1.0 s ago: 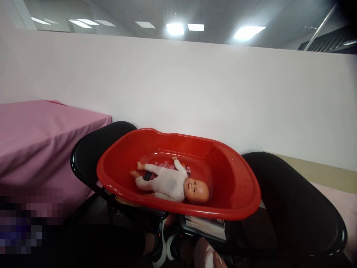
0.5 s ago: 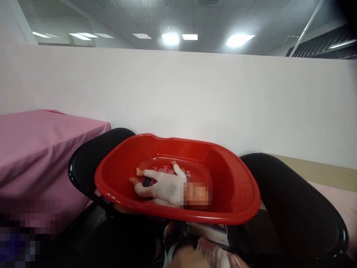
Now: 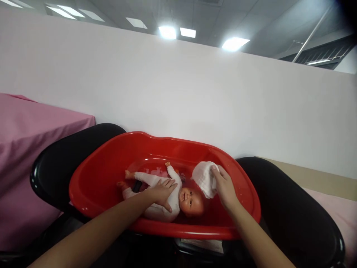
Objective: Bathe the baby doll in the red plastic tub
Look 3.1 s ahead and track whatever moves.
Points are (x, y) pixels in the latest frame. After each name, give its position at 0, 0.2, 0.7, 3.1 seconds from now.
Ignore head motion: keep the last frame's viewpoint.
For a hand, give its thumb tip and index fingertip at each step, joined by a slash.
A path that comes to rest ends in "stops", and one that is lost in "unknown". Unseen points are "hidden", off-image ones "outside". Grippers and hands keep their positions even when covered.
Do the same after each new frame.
baby doll with white body: (166, 198) (166, 195) (164, 194) (166, 178)
pale pink washcloth: (205, 179) (188, 175) (188, 181) (175, 219)
left hand: (172, 210)/(178, 185) (180, 214)/(184, 192) (178, 203)/(182, 186) (164, 199)/(178, 199)
right hand: (213, 165)/(209, 172) (190, 170)/(192, 177) (194, 185)/(196, 189) (175, 214)/(166, 218)

